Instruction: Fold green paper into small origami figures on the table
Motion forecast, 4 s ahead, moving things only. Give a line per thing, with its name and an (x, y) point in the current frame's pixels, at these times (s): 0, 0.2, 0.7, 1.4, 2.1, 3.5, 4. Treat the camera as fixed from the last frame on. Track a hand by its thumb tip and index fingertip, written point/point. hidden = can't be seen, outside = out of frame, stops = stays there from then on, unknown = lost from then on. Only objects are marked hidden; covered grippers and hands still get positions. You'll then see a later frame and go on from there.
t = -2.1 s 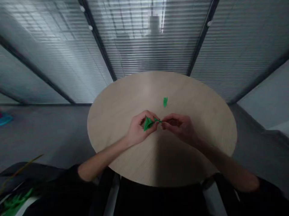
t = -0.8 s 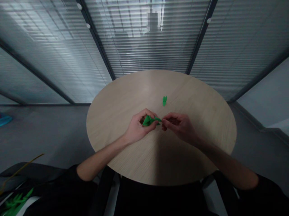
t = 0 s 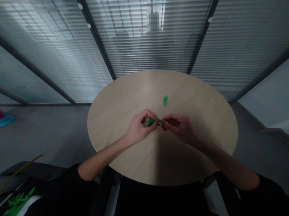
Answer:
left hand: (159, 122)/(154, 123) (159, 123)/(154, 123) (159, 123)/(154, 123) (159, 124)/(155, 122) (159, 127)/(157, 124) (159, 130)/(161, 118) (157, 129)/(164, 115)

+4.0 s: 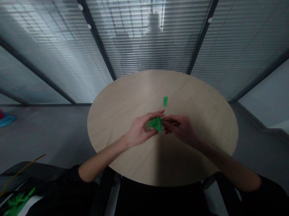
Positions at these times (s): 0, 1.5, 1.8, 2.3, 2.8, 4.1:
partly folded green origami paper: (156, 124) (158, 123) (158, 117) (158, 120) (159, 122) (161, 121)
left hand: (157, 130)/(164, 115) (158, 128)/(164, 114) (156, 121)/(158, 116) (156, 117)/(156, 119) (156, 122)/(154, 118) (159, 123)/(162, 123)
right hand: (160, 123)/(159, 123) (161, 120)/(161, 123) (161, 121)/(160, 120) (164, 119)/(163, 110) (163, 121)/(163, 119) (162, 124)/(162, 118)

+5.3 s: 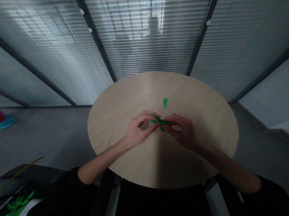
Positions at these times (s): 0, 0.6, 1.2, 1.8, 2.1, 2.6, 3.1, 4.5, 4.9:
left hand: (159, 125)/(159, 123) (158, 124)/(159, 123) (158, 123)/(156, 115) (158, 123)/(158, 121) (158, 123)/(158, 122) (159, 121)/(157, 123) (159, 122)/(158, 127) (159, 124)/(157, 128) (159, 126)/(156, 121)
right hand: (162, 126)/(160, 124) (163, 125)/(162, 123) (163, 124)/(162, 124) (163, 124)/(162, 125) (163, 123)/(163, 125) (161, 123)/(163, 128) (161, 124)/(163, 127) (162, 125)/(163, 127) (165, 120)/(163, 120)

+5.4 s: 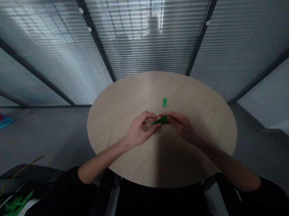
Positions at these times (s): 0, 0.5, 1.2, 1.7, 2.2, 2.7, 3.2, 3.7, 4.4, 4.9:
partly folded green origami paper: (161, 121) (159, 120) (161, 120) (162, 121) (162, 122) (164, 123) (167, 120) (167, 120) (168, 120) (169, 118)
right hand: (167, 118)/(159, 117) (163, 119)/(163, 115) (162, 124)/(162, 119) (160, 129)/(161, 121) (163, 123)/(163, 121) (163, 123)/(164, 123) (166, 120)/(166, 121) (165, 121)/(166, 121) (166, 119)/(168, 120) (165, 121)/(167, 119)

